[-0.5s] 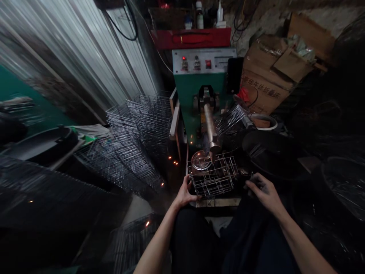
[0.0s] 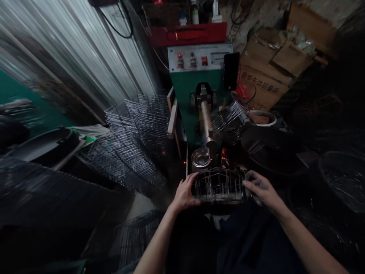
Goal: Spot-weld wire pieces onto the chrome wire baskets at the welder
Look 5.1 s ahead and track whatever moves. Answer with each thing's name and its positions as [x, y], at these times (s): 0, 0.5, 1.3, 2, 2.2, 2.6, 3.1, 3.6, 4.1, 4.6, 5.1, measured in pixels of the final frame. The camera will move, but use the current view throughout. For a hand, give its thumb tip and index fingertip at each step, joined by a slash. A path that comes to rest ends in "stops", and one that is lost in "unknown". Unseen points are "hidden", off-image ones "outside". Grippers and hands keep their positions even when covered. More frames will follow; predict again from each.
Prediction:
chrome wire basket: [220, 186] [219, 182] [218, 173] [212, 166] [212, 163] [210, 161] [212, 159] [209, 160] [215, 198] [217, 184] [217, 175]
right hand: [242, 180]/[244, 183] [221, 188]/[220, 188] [223, 178]/[214, 175] [216, 164]/[219, 163] [216, 161]/[218, 159] [217, 158]/[219, 157] [226, 156]/[224, 158] [240, 173]/[239, 173] [223, 201]/[220, 203] [226, 188]/[216, 184] [223, 177]/[213, 173]

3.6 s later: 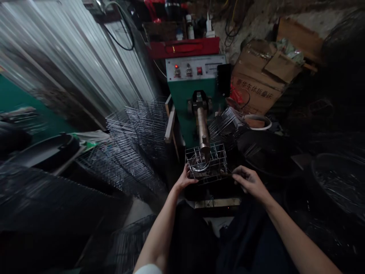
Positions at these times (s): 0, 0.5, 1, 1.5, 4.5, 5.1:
chrome wire basket: [206, 164] [210, 200] [213, 186] [212, 178] [212, 180] [218, 192]
left hand: [198, 180]/[189, 161] [203, 206]/[198, 171] [209, 194]/[203, 162] [208, 182]/[202, 158] [194, 201]/[189, 176] [211, 200]/[208, 172]
right hand: [233, 175]/[233, 175] [216, 202]/[214, 204] [221, 190]/[212, 186] [218, 179]/[209, 176] unknown

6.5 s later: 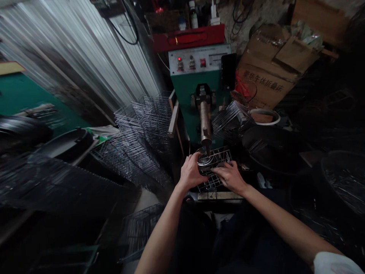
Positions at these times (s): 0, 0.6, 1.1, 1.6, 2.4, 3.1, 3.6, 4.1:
chrome wire basket: [214, 170] [210, 165] [208, 162] [207, 160] [207, 161] [206, 161] [205, 159] [211, 152]
left hand: [207, 176]/[202, 155] [207, 168]/[199, 148] [203, 163]/[198, 143] [202, 160]/[196, 141] [202, 159]/[196, 141] [202, 159]/[198, 138] [191, 145]/[192, 144] [189, 156]/[189, 155]
right hand: [217, 173]/[210, 170] [213, 165]/[214, 163] [212, 160]/[214, 157] [214, 155]/[215, 155] [214, 154]/[214, 153] [214, 154]/[215, 155] [217, 138]/[216, 139] [224, 138]/[231, 140]

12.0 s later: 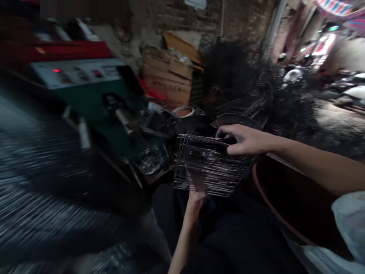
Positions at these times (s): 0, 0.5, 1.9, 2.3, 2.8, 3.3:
stack of rectangular wire frames: [210, 165] [167, 178] [177, 181] [177, 181] [176, 185] [199, 202]
left hand: [203, 191]/[191, 165] [161, 191]/[150, 187] [175, 192]/[166, 192] [178, 195]/[167, 191] [172, 196]/[164, 195] [183, 214]/[177, 215]
right hand: [226, 150]/[216, 141] [187, 167]/[183, 157] [197, 168]/[192, 164] [195, 168]/[190, 164] [191, 173]/[189, 168] [205, 184]/[202, 182]

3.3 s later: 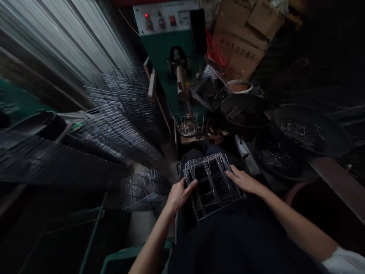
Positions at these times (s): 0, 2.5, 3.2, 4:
stack of rectangular wire frames: [213, 185] [198, 151] [156, 105] [154, 95]
left hand: [197, 186]/[192, 183] [189, 159]/[186, 155] [145, 106]/[140, 106] [147, 95]/[141, 91]
right hand: [227, 174]/[224, 170] [212, 154]/[217, 145] [164, 110]/[168, 110] [151, 124]/[150, 126]

